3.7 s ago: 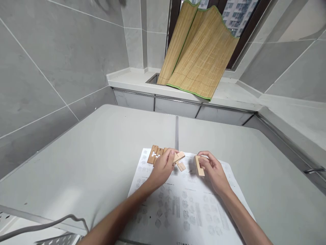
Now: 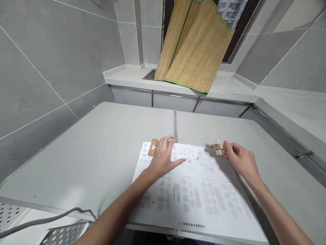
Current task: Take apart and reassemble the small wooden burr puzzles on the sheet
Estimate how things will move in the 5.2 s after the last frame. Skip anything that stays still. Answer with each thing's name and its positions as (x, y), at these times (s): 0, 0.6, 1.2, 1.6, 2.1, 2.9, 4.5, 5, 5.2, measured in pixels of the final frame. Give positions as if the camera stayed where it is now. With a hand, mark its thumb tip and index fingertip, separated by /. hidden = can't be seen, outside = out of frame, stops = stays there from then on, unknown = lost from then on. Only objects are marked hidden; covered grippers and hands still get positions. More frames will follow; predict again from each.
light wooden burr puzzle: (217, 147) (225, 154) stops
reddish-brown flat wooden burr puzzle: (154, 148) (164, 152) (166, 153) (178, 163) (185, 180) (191, 167) (205, 149) (207, 147) (208, 148)
left hand: (184, 160)/(180, 141) (169, 162)/(163, 137) (170, 163)/(168, 140) (182, 172)/(183, 151) (178, 185)/(177, 158) (184, 169)/(183, 169) unknown
right hand: (224, 143)/(228, 157) (233, 169)/(236, 187) (221, 186)/(223, 201) (220, 187)/(222, 201) (199, 195)/(196, 184) (200, 172)/(198, 155) (198, 168)/(197, 146) (201, 166)/(201, 144) (199, 167)/(198, 147)

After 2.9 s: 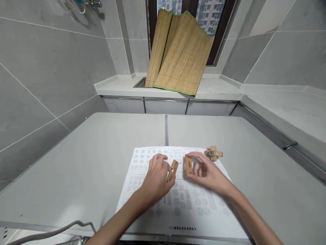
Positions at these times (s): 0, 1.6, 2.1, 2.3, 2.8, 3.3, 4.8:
reddish-brown flat wooden burr puzzle: (173, 169) (185, 155) (187, 152) (187, 153) (186, 155) (166, 134) (176, 147)
reddish-brown flat slotted wooden piece: hidden hidden hidden hidden (158, 161) (158, 161) (194, 137)
right hand: (188, 174)/(186, 157) (187, 170)/(185, 148) (189, 168)/(188, 146) (187, 169)/(185, 149) (185, 171)/(184, 147) (176, 170)/(175, 155) (196, 144)/(195, 132)

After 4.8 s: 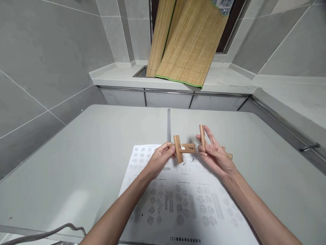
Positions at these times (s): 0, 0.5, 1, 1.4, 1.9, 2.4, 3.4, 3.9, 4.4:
reddish-brown flat wooden burr puzzle: (181, 149) (180, 159) (180, 163) (179, 162) (178, 167) (182, 156) (205, 143) stops
reddish-brown flat slotted wooden piece: (202, 137) (192, 143) (187, 151) (176, 158) hidden hidden hidden hidden hidden
left hand: (176, 146)/(176, 151) (177, 146)/(176, 156) (178, 148)/(179, 157) (176, 147)/(178, 157) (176, 148)/(181, 151) (178, 146)/(187, 151) (171, 144)/(175, 147) (171, 143)/(174, 146) (169, 142)/(173, 145)
right hand: (204, 145)/(202, 131) (198, 146)/(193, 145) (191, 150)/(185, 151) (183, 157)/(181, 158) (183, 166)/(187, 167) (189, 160)/(185, 167) (182, 156)/(182, 160) (181, 157)/(181, 161) (182, 155)/(181, 155)

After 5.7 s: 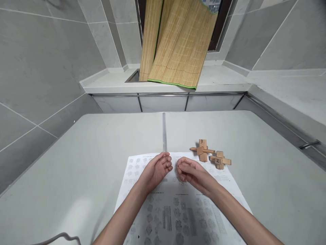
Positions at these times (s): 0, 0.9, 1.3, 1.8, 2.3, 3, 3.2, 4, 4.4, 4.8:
light wooden burr puzzle: (220, 161) (220, 161) (220, 161) (220, 161) (221, 158) (198, 167) (191, 176) (178, 168) (176, 163) (179, 167)
left hand: (166, 152)/(169, 155) (165, 152)/(167, 156) (165, 153)/(167, 156) (165, 153)/(167, 155) (165, 153)/(168, 156) (177, 165)/(182, 162) (189, 190)/(193, 168) (179, 184)/(183, 162) (184, 174)/(177, 152) (187, 180)/(183, 160)
right hand: (180, 166)/(180, 168) (189, 160)/(204, 177) (208, 155)/(215, 173) (218, 151)/(219, 170) (217, 154)/(221, 169) (184, 178)/(199, 192) (178, 185)/(182, 191) (181, 175)/(181, 188) (178, 168)/(177, 169) (184, 162)/(182, 168)

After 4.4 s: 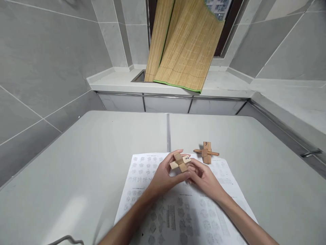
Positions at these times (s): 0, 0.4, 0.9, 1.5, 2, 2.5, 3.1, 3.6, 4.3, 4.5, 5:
light wooden burr puzzle: (180, 163) (183, 167) (186, 172) (187, 171) (187, 170) (185, 168) (186, 171) (184, 167) (169, 151) (164, 164) (166, 184)
light notched wooden piece: hidden hidden hidden hidden hidden hidden hidden hidden (186, 158) (185, 164) (190, 169)
left hand: (190, 173)/(183, 151) (193, 180)/(189, 159) (195, 184)/(190, 162) (196, 187)/(193, 158) (199, 187)/(191, 160) (195, 183)/(189, 158) (197, 187)/(193, 161) (195, 182)/(187, 157) (174, 158)/(166, 144) (168, 173)/(165, 155) (173, 204)/(174, 173)
right hand: (185, 167)/(182, 168) (191, 161)/(187, 167) (190, 161)/(193, 172) (190, 160)/(189, 171) (191, 159)/(190, 170) (196, 158)/(182, 158) (192, 171)/(178, 159) (189, 161)/(181, 164) (187, 161)/(186, 165) (187, 164)/(190, 170) (190, 169)/(190, 169)

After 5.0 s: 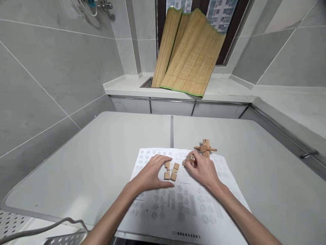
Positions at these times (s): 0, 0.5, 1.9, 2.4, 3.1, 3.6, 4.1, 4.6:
light wooden burr puzzle: (167, 170) (166, 166) (152, 152) stops
reddish-brown flat wooden burr puzzle: (205, 148) (205, 148) (205, 148) (205, 148) (205, 148) (206, 146) (193, 150) (191, 153)
light notched wooden piece: (189, 161) (181, 168) hidden hidden hidden hidden hidden hidden
light notched wooden piece: (175, 171) (172, 165) hidden hidden hidden hidden hidden hidden
left hand: (173, 187)/(174, 162) (176, 178)/(174, 155) (159, 158)/(156, 145) (181, 152)/(182, 145) (190, 148)/(191, 151) (188, 148)/(189, 151) (185, 144)/(178, 134) (198, 163)/(190, 141)
right hand: (189, 161)/(189, 161) (181, 168)/(181, 167) (180, 161)/(179, 163) (184, 154)/(185, 162) (192, 146)/(191, 154) (202, 143)/(201, 146) (194, 150)/(203, 162) (194, 147)/(195, 156)

